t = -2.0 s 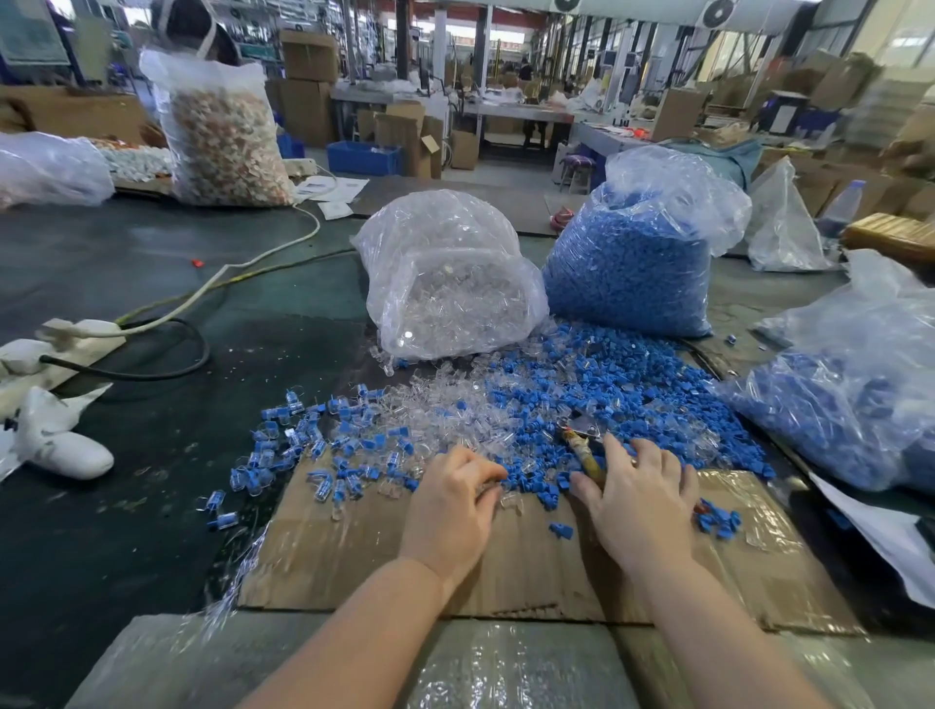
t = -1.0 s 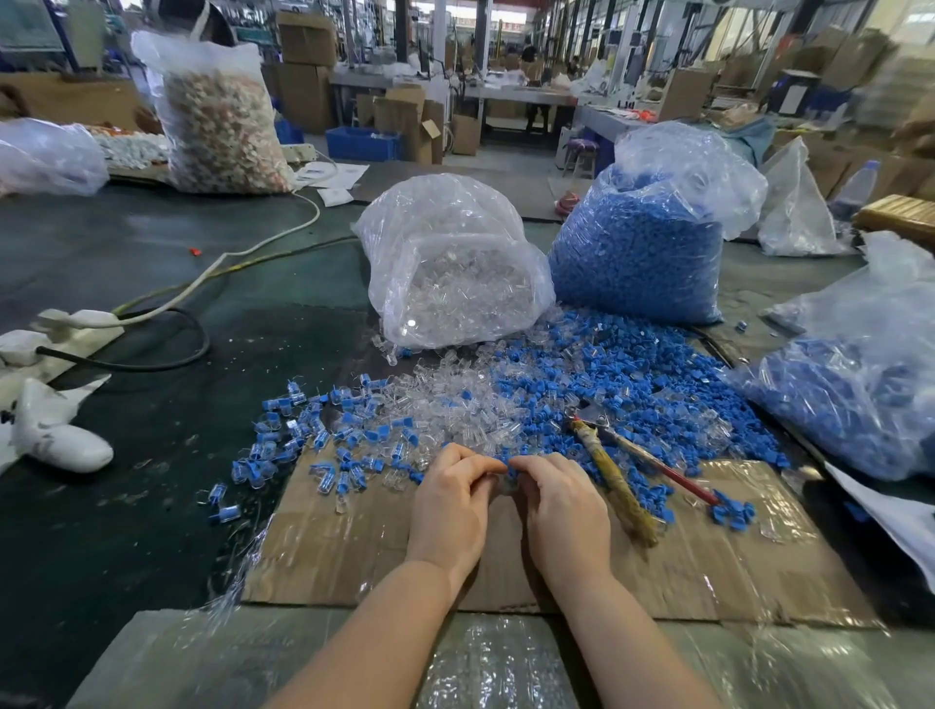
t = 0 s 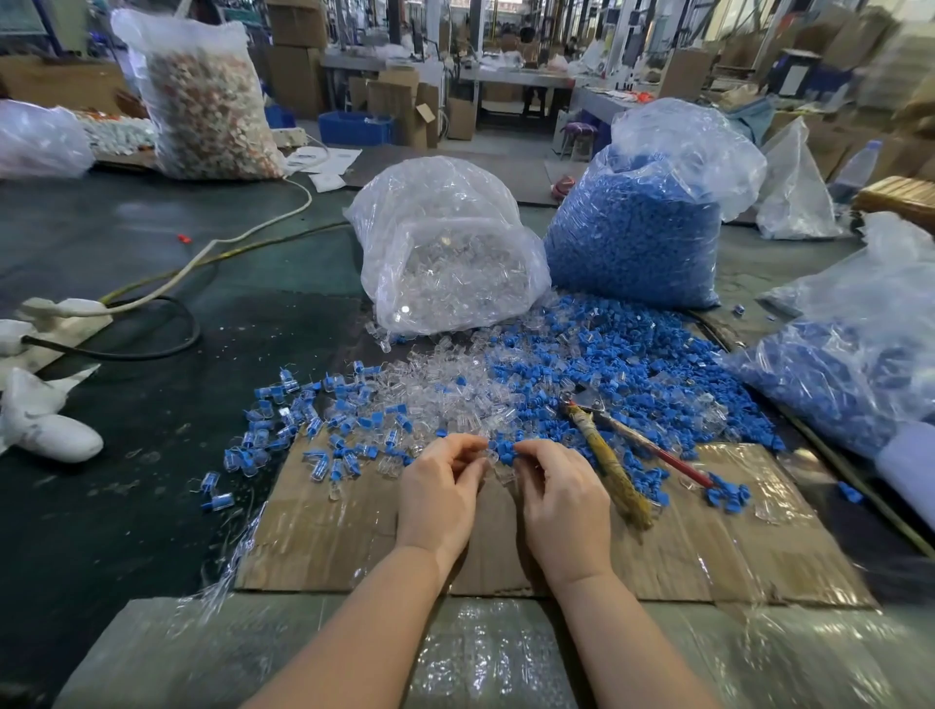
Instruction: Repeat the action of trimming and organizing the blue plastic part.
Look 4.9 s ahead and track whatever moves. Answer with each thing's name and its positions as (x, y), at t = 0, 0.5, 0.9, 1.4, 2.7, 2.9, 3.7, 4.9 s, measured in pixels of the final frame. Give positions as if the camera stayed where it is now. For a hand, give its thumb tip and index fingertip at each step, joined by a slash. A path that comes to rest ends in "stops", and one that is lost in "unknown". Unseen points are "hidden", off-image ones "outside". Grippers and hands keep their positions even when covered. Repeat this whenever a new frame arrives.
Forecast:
pliers with yellow and red handles: (617, 446) (617, 446) (617, 446) (617, 446) (617, 446) (617, 446) (601, 415) (512, 449)
small blue plastic part: (507, 456) (504, 461) (502, 465) (497, 460) (495, 459) hidden hidden (452, 394)
small clear plastic part: (485, 456) (498, 470) (496, 469) (491, 463) (490, 462) hidden hidden (447, 402)
left hand: (483, 455)/(491, 438) (492, 461)/(503, 457) (494, 465)/(502, 460) (489, 458)/(502, 445) (490, 459)/(497, 449) (490, 459)/(496, 448) (481, 435)/(484, 425) (440, 401)/(442, 392)
right hand: (521, 465)/(516, 454) (510, 470)/(512, 469) (503, 473)/(506, 471) (507, 470)/(501, 457) (494, 474)/(499, 451) (531, 450)/(549, 425) (588, 420)/(611, 431) (538, 501)/(498, 477)

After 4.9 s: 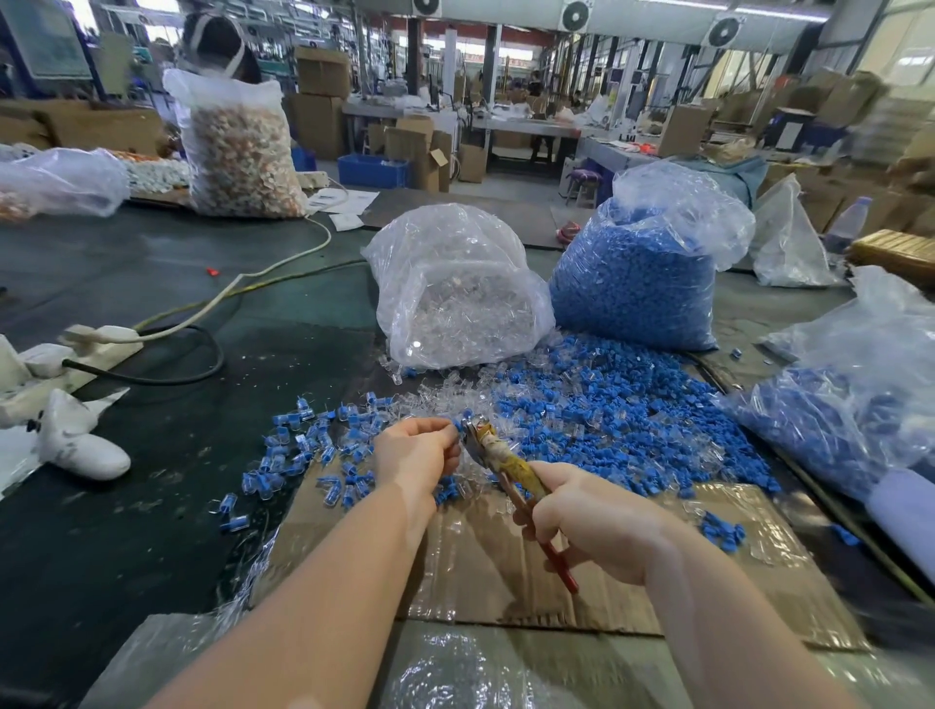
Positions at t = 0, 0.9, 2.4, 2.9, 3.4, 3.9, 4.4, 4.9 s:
pliers with yellow and red handles: (516, 479) (509, 476) (609, 472) (621, 477) stops
left hand: (449, 433)/(451, 425) (438, 433)/(443, 421) (589, 522)/(615, 496) (509, 481)/(507, 459) (499, 492)/(492, 466) (490, 502)/(492, 468) (495, 493)/(500, 486) (496, 502)/(504, 494)
right hand: (540, 532)/(502, 507) (518, 536)/(504, 454) (592, 471)/(610, 449) (560, 476)/(554, 464) (531, 478)/(531, 472) (529, 500)/(525, 489) (517, 499)/(515, 493) (510, 510)/(515, 509)

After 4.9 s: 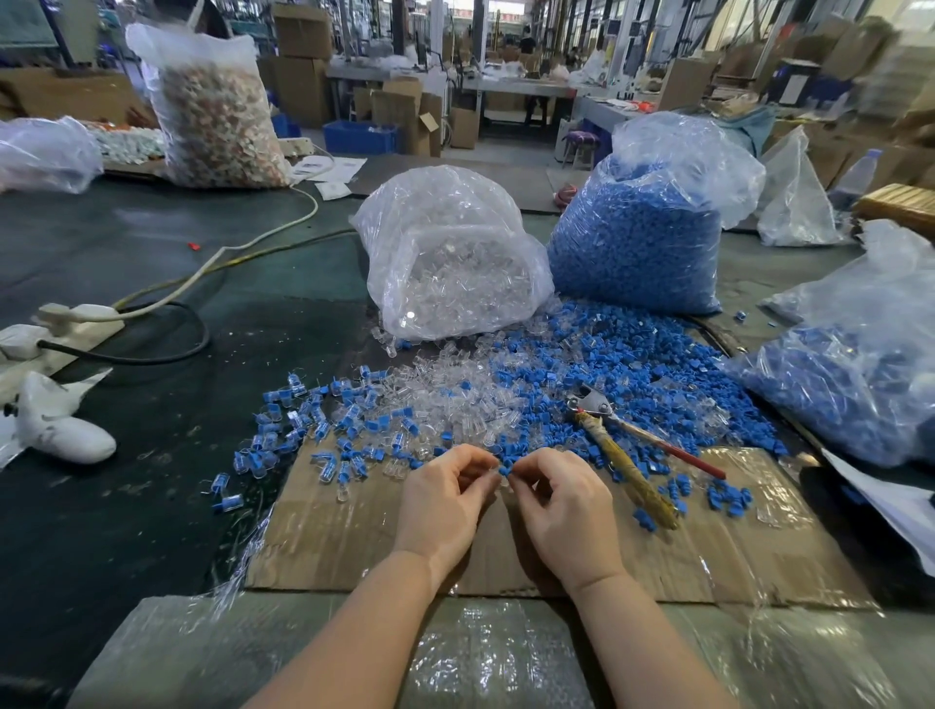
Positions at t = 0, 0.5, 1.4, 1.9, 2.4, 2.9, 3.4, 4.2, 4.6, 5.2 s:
pliers with yellow and red handles: (628, 447) (628, 447) (628, 447) (626, 446) (597, 424) (519, 440) (524, 450) (518, 454) (600, 431) (619, 444)
small blue plastic part: (504, 469) (503, 467) (502, 468) (489, 443) (475, 418) (462, 395) (464, 394) (462, 401) hidden hidden
small clear plastic part: (497, 471) (497, 472) (497, 471) (484, 448) (471, 426) (459, 404) (460, 403) (457, 408) hidden hidden
left hand: (496, 474)/(505, 466) (492, 468)/(500, 458) (495, 469)/(504, 462) (490, 462)/(496, 455) (481, 418)/(481, 411) (456, 394)/(456, 388) (452, 399)/(455, 394) (450, 404)/(454, 400) (326, 401)/(329, 385) (423, 425)/(426, 407)
right hand: (512, 482)/(516, 480) (510, 478)/(515, 464) (499, 482)/(503, 460) (607, 455)/(662, 418) (582, 426)/(606, 435) (523, 456)/(524, 470) (554, 500)/(515, 481) (527, 498)/(505, 483) (578, 442)/(607, 398) (601, 447)/(635, 410)

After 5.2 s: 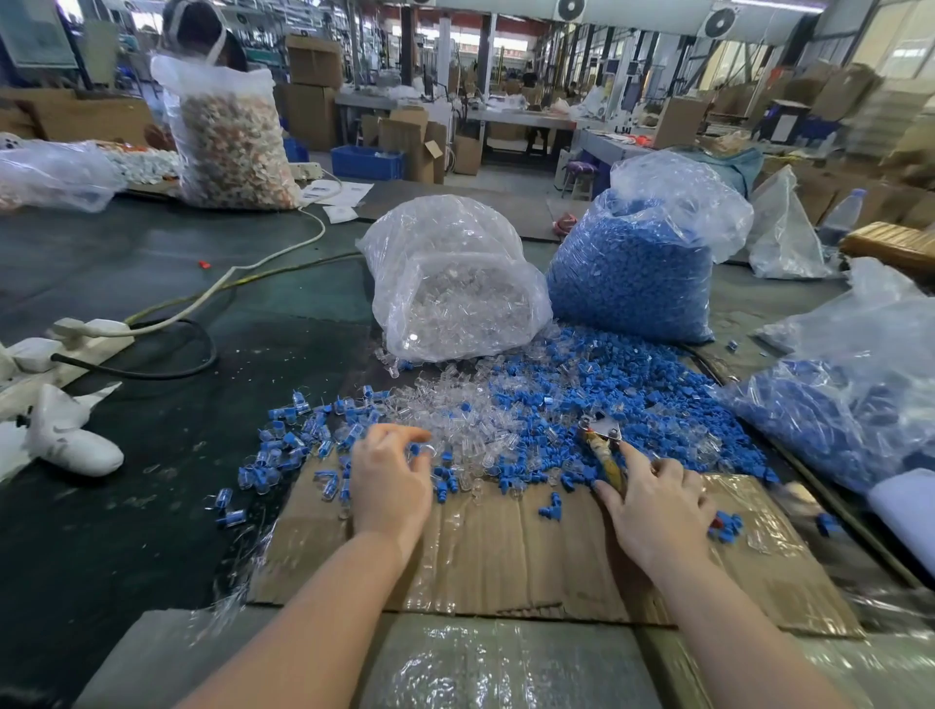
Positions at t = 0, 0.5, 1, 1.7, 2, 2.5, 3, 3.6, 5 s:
pliers with yellow and red handles: (614, 468) (631, 477) stops
small blue plastic part: hidden hidden hidden (547, 509) (537, 488) (508, 483) (502, 487) (503, 496) (500, 495)
left hand: (425, 445)/(427, 428) (493, 484)/(496, 469) (502, 487)/(499, 459) (493, 487)/(498, 470) (493, 493)/(500, 473) (487, 487)/(497, 483) (492, 487)/(501, 483) (499, 501)/(508, 496) (494, 492)/(503, 487)
right hand: (597, 470)/(629, 435) (524, 481)/(529, 470) (513, 497)/(509, 470) (540, 514)/(544, 503) (542, 494)/(533, 479) (521, 495)/(511, 483) (508, 499)/(510, 496) (505, 508)/(505, 504) (498, 507)/(498, 493)

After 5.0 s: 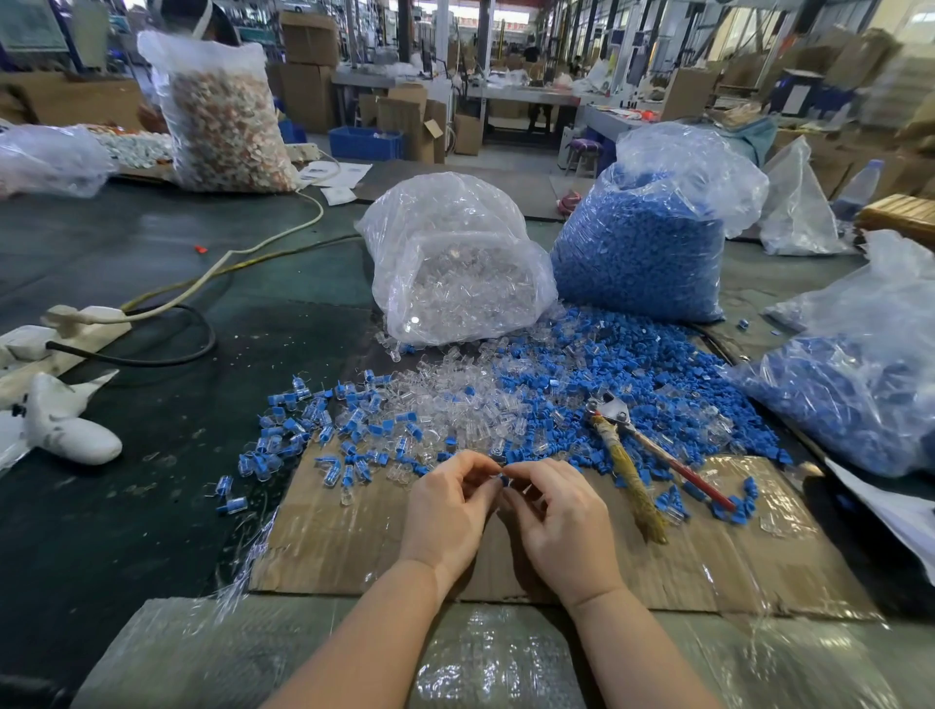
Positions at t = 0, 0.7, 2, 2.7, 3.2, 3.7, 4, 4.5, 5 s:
pliers with yellow and red handles: (641, 460) (641, 460) (631, 449) (575, 436) (530, 456) (529, 457) (527, 462) (531, 465) (614, 463)
small blue plastic part: (505, 479) (507, 474) (501, 480) (481, 436) (468, 406) (470, 402) (467, 408) hidden hidden
small clear plastic part: (500, 484) (499, 480) (495, 481) (476, 441) (463, 414) (465, 410) (463, 416) hidden hidden
left hand: (499, 477)/(508, 471) (498, 479)/(508, 473) (496, 478)/(506, 473) (477, 430)/(480, 424) (457, 413)/(460, 406) (455, 407)/(460, 403) (456, 415)/(459, 406) (447, 417)/(450, 408) (356, 411)/(352, 393)
right hand: (504, 492)/(504, 477) (517, 482)/(515, 472) (607, 456)/(668, 430) (554, 433)/(576, 463) (531, 498)/(524, 486) (551, 506)/(529, 481) (544, 504)/(531, 495) (528, 517)/(508, 490) (587, 466)/(632, 424)

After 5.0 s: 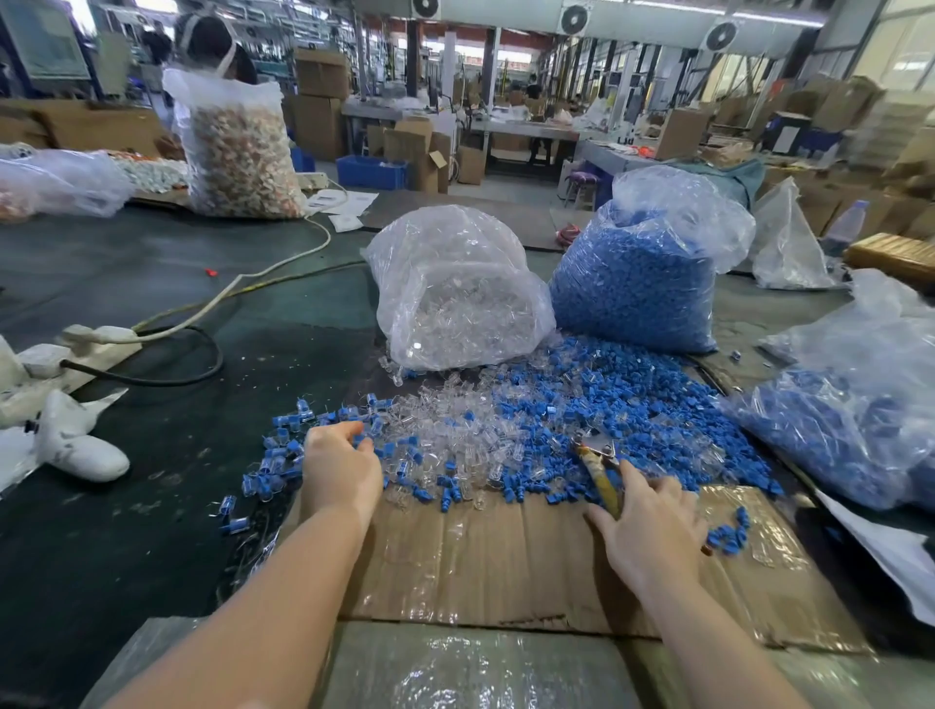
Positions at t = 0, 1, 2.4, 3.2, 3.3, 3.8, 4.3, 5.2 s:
pliers with yellow and red handles: (609, 490) (631, 500) stops
left hand: (359, 434)/(355, 416) (494, 498)/(497, 467) (484, 498)/(490, 480) (481, 496)/(488, 490) (482, 498)/(487, 490) (490, 509)/(488, 510) (491, 514)/(488, 510) (484, 499)/(491, 493)
right hand: (583, 493)/(627, 452) (524, 492)/(523, 471) (494, 515)/(494, 499) (513, 515)/(504, 491) (516, 528)/(500, 494) (513, 518)/(512, 515) (511, 501)/(509, 512) (508, 502)/(512, 507)

